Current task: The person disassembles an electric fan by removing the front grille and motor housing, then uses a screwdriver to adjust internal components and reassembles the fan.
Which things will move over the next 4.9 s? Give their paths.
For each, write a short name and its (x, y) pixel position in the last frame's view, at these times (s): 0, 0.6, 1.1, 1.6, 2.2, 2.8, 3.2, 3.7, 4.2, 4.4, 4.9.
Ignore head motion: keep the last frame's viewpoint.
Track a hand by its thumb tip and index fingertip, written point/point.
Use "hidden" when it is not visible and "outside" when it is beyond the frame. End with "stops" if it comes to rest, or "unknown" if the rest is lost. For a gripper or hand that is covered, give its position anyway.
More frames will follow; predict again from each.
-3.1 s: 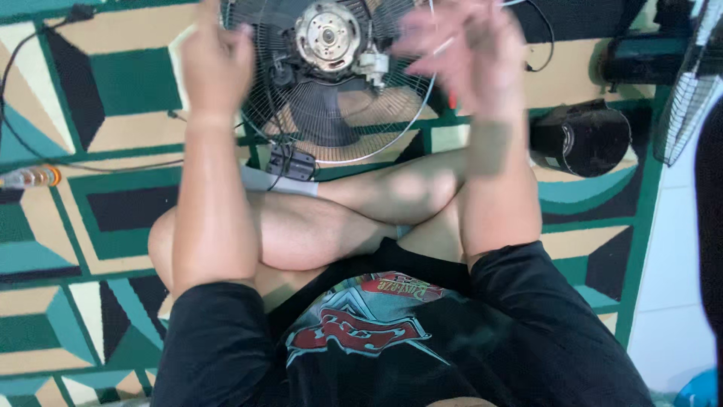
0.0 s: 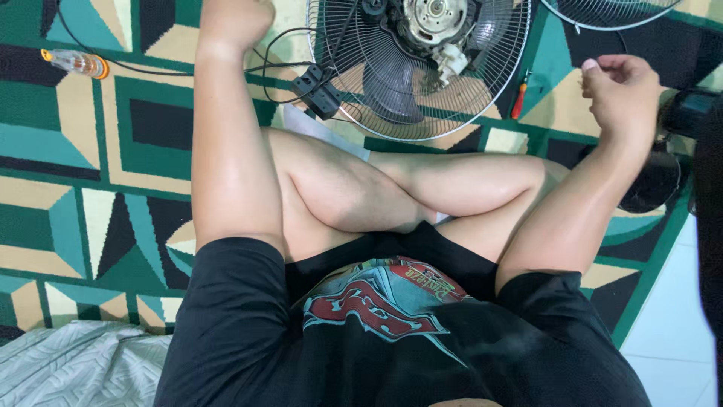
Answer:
red and orange screwdriver: (520, 98) (515, 103) (540, 82) outside outside outside outside outside (405, 3) (398, 17) outside
left hand: (273, 3)/outside (331, 14)/(327, 19) (331, 23)/(319, 9) (347, 19)/outside (349, 21)/outside (350, 21)/(332, 4) (350, 23)/(334, 4) (359, 23)/outside (339, 22)/outside (341, 16)/outside outside
right hand: (577, 66)/(585, 65) (505, 98)/(526, 101) (538, 71)/(550, 70) (468, 12)/(471, 0) outside outside outside (436, 9)/outside (403, 16)/(417, 13) (399, 28)/(414, 25) outside

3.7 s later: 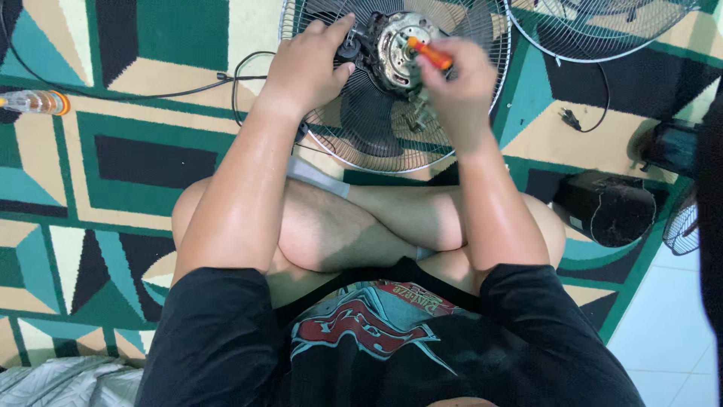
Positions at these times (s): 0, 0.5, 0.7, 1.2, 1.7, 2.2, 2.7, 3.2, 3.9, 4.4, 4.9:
red and orange screwdriver: (427, 52) (394, 65) (388, 79) (457, 49) (449, 75) (456, 92) (493, 75) (483, 70) (493, 84) (499, 68) (463, 68)
left hand: (348, 68)/(345, 16) (328, 64)/(320, 21) (330, 58)/(326, 40) (326, 29)/(324, 23) (355, 53)/(349, 18) (382, 110)/(387, 99) (393, 105)/(402, 87) (390, 97)/(402, 65) (361, 76)/(373, 36) stops
right hand: (424, 59)/(436, 47) (391, 66)/(405, 65) (387, 78)/(403, 77) (459, 47)/(473, 44) (450, 77)/(460, 68) (454, 101)/(460, 87) (484, 80)/(493, 71) (483, 69)/(482, 64) (495, 81)/(497, 78) (475, 77)/(484, 80) (443, 81)/(447, 87)

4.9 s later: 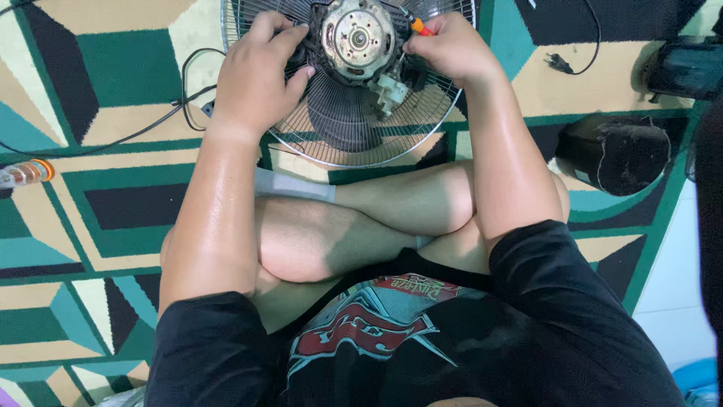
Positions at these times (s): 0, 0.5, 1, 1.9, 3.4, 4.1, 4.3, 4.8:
red and orange screwdriver: (420, 28) (425, 30) (425, 31) (443, 57) (435, 83) (430, 69) (422, 81) (468, 33)
left hand: (309, 71)/(304, 29) (308, 72)/(305, 33) (308, 72)/(303, 34) (308, 72)/(303, 33) (307, 76)/(302, 38) (308, 75)/(302, 39) (351, 82)/(346, 66) (393, 111)/(379, 115)
right hand: (407, 46)/(413, 52) (404, 45)/(408, 50) (405, 48)/(412, 52) (445, 59)/(453, 66) (434, 88)/(446, 89) (435, 79)/(441, 78) (422, 84)/(426, 73) (461, 43)/(472, 40)

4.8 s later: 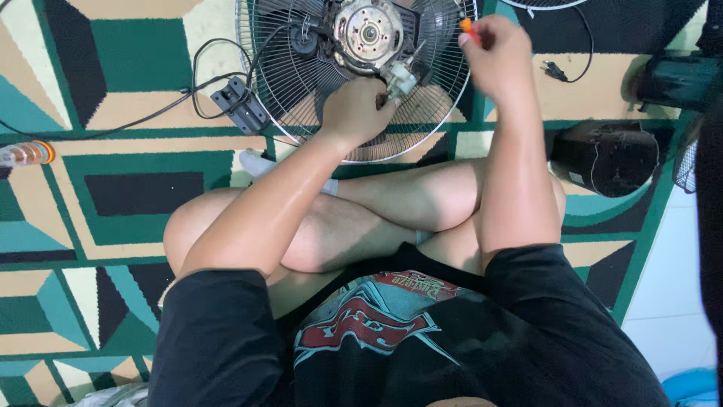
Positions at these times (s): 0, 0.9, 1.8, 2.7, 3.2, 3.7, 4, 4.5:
red and orange screwdriver: (470, 31) (477, 113) stops
black speed control box with dial: (241, 105) (241, 105) (241, 105) (241, 105) (241, 105) (251, 119) (258, 108) (366, 82)
white plastic fan gearbox: (399, 78) (393, 74) (403, 35) (407, 43) (402, 74) (393, 81) stops
left hand: (397, 100)/(383, 104) (390, 100)/(385, 102) (362, 64)/(349, 57) (301, 50)/(302, 42) (213, 70)/(186, 60) (276, 116)/(240, 85) (270, 63)/(254, 82) (324, 45)/(361, 78)
right hand: (463, 40)/(472, 38) (407, 94)/(411, 68) (419, 32)/(417, 38) (412, 58)/(425, 48) (416, 88)/(426, 66) (424, 78)/(452, 23) (440, 49)/(464, 13) (363, 95)/(383, 23)

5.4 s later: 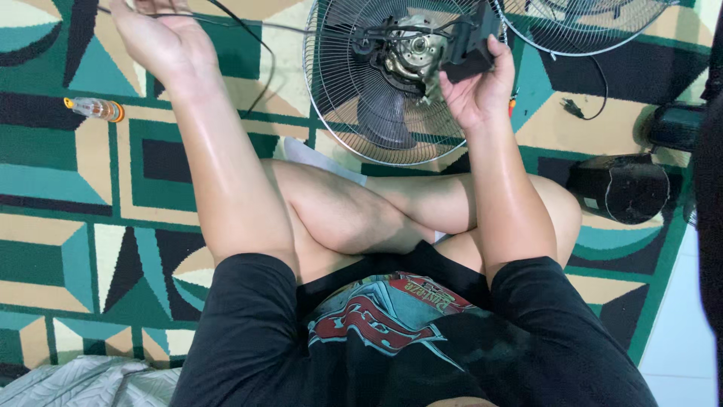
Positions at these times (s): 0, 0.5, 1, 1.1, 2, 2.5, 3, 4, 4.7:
black speed control box with dial: (470, 47) (463, 58) (423, 90) (424, 88) (280, 3) (319, 9) (441, 46) (359, 42) (388, 70)
black power cord: (232, 17) (239, 59) (199, 119) stops
left hand: outside/(136, 9) (193, 38)/(172, 42) (409, 133)/(439, 38) (412, 125)/(441, 36) outside outside (397, 57)/(396, 45) (351, 29)/(350, 11) (372, 64)/(378, 23)
right hand: (495, 37)/(463, 33) (470, 67)/(467, 73) (418, 115)/(427, 74) (413, 117)/(424, 72) (459, 98)/(458, 95) (404, 160)/(395, 139) (453, 71)/(419, 69) (381, 143)/(398, 66) (412, 101)/(416, 73)

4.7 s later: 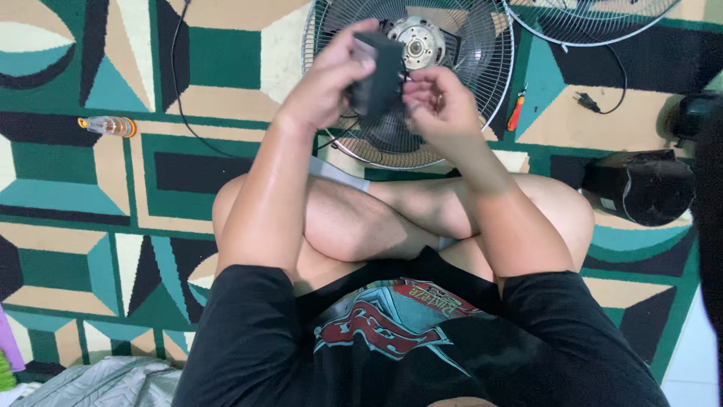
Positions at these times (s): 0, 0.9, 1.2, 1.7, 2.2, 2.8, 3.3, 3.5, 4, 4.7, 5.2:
black speed control box with dial: (376, 77) (425, 59) (425, 58) (428, 56) (430, 55) (425, 63) (430, 59) (430, 60) (272, 35) (274, 62) (256, 67)
left hand: (369, 67)/(374, 25) (409, 99)/(398, 21) (408, 99)/(402, 21) (408, 98)/(400, 22) (412, 98)/(403, 24) (403, 105)/(402, 29) (411, 101)/(400, 24) (411, 103)/(403, 27) (276, 70)/(275, 16) (287, 39)/(267, 7) (347, 107)/(334, 92)
right hand: (411, 102)/(415, 74) (422, 94)/(451, 47) (420, 97)/(431, 80) (418, 95)/(433, 74) (416, 95)/(447, 73) (426, 103)/(422, 80) (424, 95)/(442, 79) (421, 96)/(445, 83) (560, 37)/(573, 31) (562, 65)/(558, 63) (553, 74)/(556, 81)

